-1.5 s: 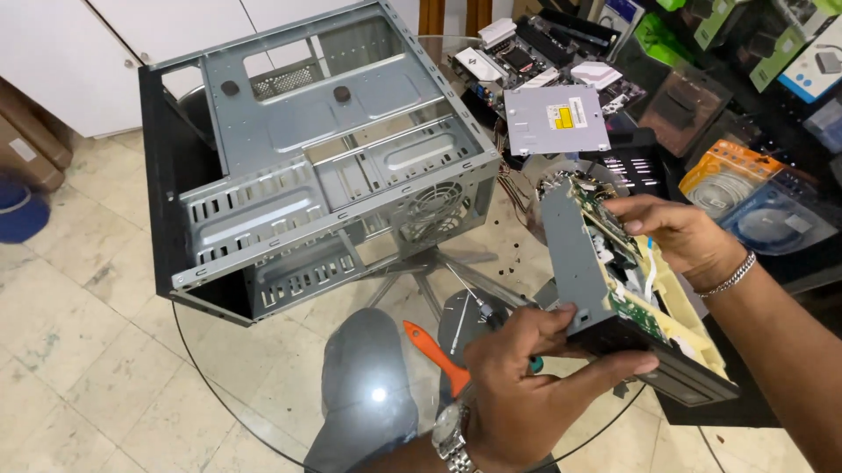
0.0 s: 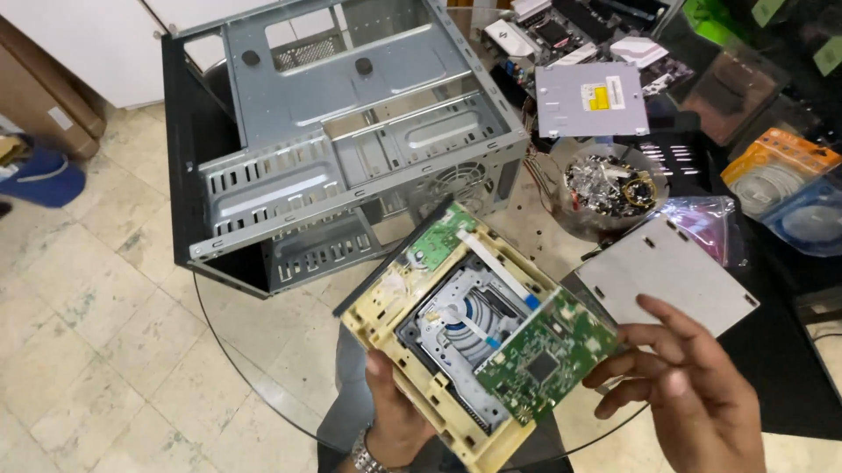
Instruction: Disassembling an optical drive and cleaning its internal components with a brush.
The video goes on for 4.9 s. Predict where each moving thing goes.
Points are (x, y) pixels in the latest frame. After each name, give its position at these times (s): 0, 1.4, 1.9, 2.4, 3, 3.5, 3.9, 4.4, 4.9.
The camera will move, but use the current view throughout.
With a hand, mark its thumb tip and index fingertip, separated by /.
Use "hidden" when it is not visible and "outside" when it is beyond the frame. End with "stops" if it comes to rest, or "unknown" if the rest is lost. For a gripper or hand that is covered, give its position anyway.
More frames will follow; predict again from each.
opened optical drive: (476, 336) (466, 332) (465, 327) (433, 379) (355, 380) (368, 385) (358, 380) (392, 365) (422, 314)
left hand: (373, 355)/(412, 298) (396, 263)/(437, 254) (400, 265)/(449, 255) (378, 336)/(420, 315) (306, 358)/(336, 349) (311, 372)/(345, 365) (298, 398)/(296, 380) (341, 366)/(345, 364) (363, 372)/(380, 401)
right hand: (667, 363)/(647, 298) (557, 405)/(519, 344) (537, 413)/(506, 357) outside/(474, 416) (451, 404)/(461, 364) (467, 343)/(475, 312) (390, 212)/(377, 162) (460, 375)/(467, 322) (498, 304)/(490, 282)

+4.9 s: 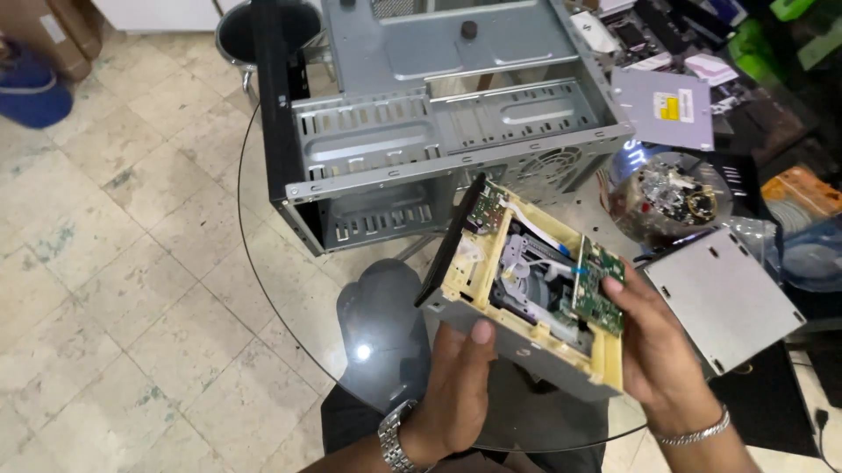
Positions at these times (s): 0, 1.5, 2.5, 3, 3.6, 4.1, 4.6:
opened optical drive: (529, 286) (424, 324) (460, 343) (505, 358) (514, 362) (502, 359) (542, 351)
orange-handled brush: (537, 327) (537, 327) (576, 336) (563, 295) (561, 306) (678, 272) (800, 317)
left hand: (483, 333)/(485, 364) (395, 364)/(393, 349) (432, 362)/(424, 306) (486, 367)/(489, 324) (498, 372)/(494, 326) (462, 372)/(454, 321) (503, 354)/(495, 312)
right hand: (604, 286)/(586, 265) (577, 334)/(592, 309) (589, 374)/(587, 359) (534, 318)/(530, 277) (514, 325)/(505, 296) (611, 302)/(634, 257) (653, 343)/(673, 317)

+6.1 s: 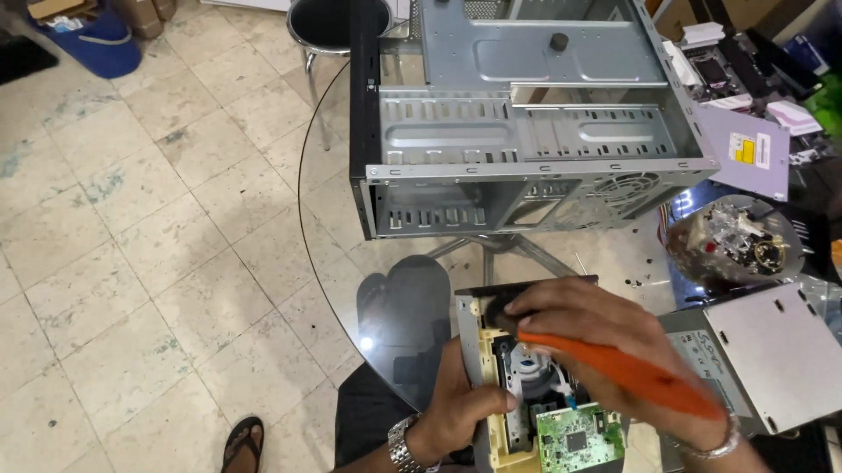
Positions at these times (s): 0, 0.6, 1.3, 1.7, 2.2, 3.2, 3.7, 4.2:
opened optical drive: (537, 384) (535, 376) (521, 373) (522, 388) (520, 365) (519, 356) (493, 311) (526, 301)
orange-handled brush: (599, 360) (653, 322) (664, 324) (660, 331) (597, 398) (577, 381) (667, 398) (711, 328)
left hand: (516, 393)/(511, 349) (510, 390)/(510, 333) (473, 399)/(473, 335) (477, 418)/(475, 342) (489, 385)/(479, 327) (483, 372)/(473, 323) (487, 375)/(426, 321) (474, 320)/(449, 266)
right hand: (538, 354)/(519, 328) (603, 319)/(575, 301) (607, 326)/(605, 274) (585, 335)/(583, 296) (575, 371)/(566, 327) (546, 343)/(549, 307) (604, 374)/(610, 309) (633, 321)/(616, 270)

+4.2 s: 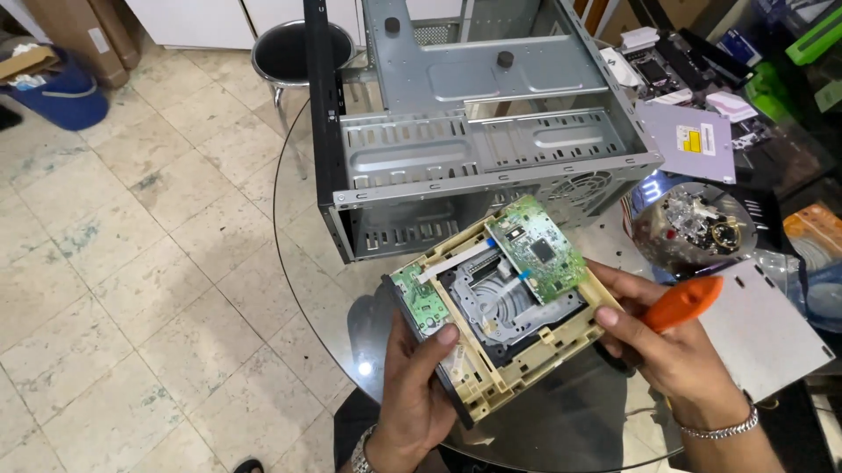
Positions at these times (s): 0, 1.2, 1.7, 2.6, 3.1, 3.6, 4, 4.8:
orange-handled brush: (671, 310) (576, 320) (619, 293) (574, 346) (587, 340) (593, 329) (590, 340) (592, 328)
left hand: (451, 329)/(425, 279) (491, 350)/(417, 302) (493, 361)/(420, 312) (495, 364)/(416, 325) (496, 371)/(419, 329) (508, 374)/(432, 321) (504, 376)/(425, 328) (507, 372)/(424, 331)
right hand: (601, 312)/(581, 266) (546, 304)/(541, 287) (566, 282)/(564, 272) (537, 326)/(552, 299) (538, 323)/(547, 303) (547, 312)/(564, 296) (544, 326)/(559, 302) (554, 310)/(569, 294)

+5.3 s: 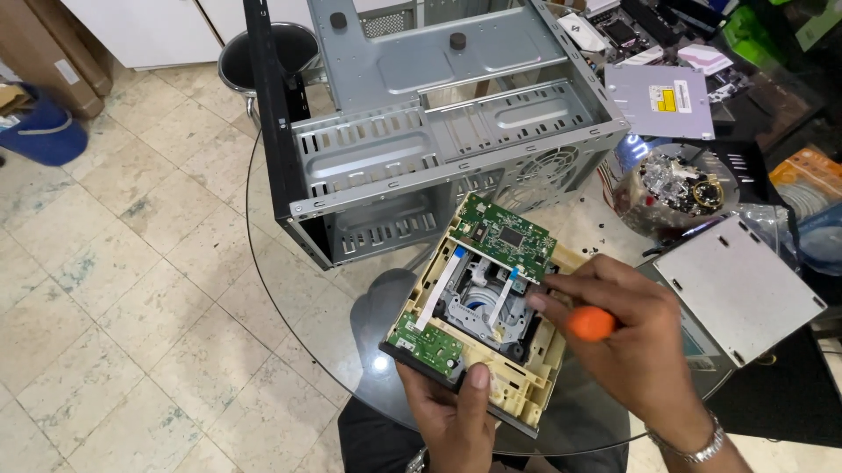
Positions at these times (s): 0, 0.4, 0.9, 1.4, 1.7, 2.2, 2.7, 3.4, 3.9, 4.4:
opened optical drive: (479, 311) (494, 309) (517, 304) (514, 314) (511, 311) (510, 322) (508, 324) (495, 326) (476, 335) (460, 347)
orange-handled brush: (588, 323) (615, 317) (655, 283) (646, 282) (642, 278) (638, 287) (638, 294) (590, 339) (572, 372) (540, 404)
left hand: (475, 364)/(407, 322) (475, 368)/(403, 332) (483, 298)/(480, 262) (503, 281)/(495, 282) (499, 295)/(484, 301) (504, 285)/(475, 307) (504, 281)/(502, 227) (519, 421)/(418, 304) (465, 426)/(394, 304) (440, 432)/(390, 299)
right hand: (530, 311)/(541, 281) (578, 299)/(594, 246) (594, 277)/(596, 227) (584, 278)/(588, 228) (578, 275)/(581, 229) (577, 281)/(584, 230) (578, 291)/(585, 238) (543, 325)/(568, 300) (524, 363)/(544, 325) (511, 390)/(532, 368)

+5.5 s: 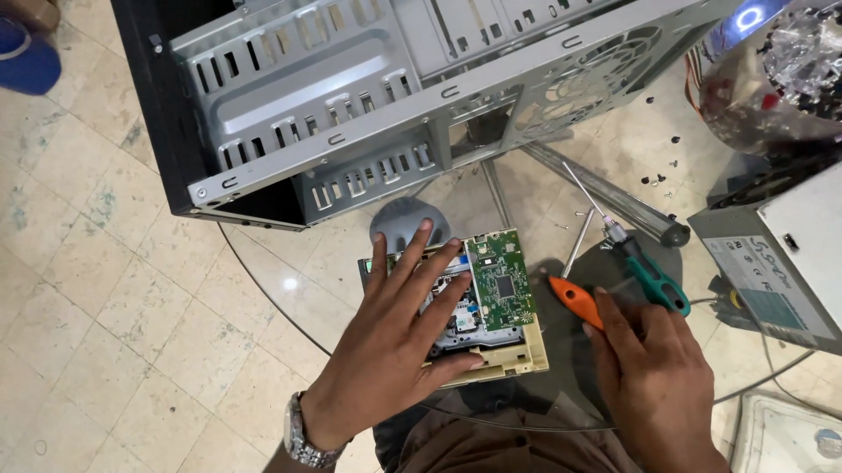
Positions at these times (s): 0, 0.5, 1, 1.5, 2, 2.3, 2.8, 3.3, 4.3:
orange-handled brush: (585, 309) (604, 315) (636, 327) stops
left hand: (488, 359)/(471, 273) (498, 338)/(500, 272) (499, 332)/(502, 283) (508, 329)/(500, 286) (499, 329)/(486, 277) (459, 310)/(445, 258) (456, 312)/(446, 298) (448, 312)/(435, 309) (428, 319)/(433, 302)
right hand: (591, 330)/(601, 291) (588, 329)/(599, 300) (540, 330)/(539, 311) (533, 321)/(539, 302) (528, 315)/(533, 305) (525, 319)/(534, 306) (525, 321)/(536, 308) (525, 335)/(533, 311) (500, 349)/(497, 328)

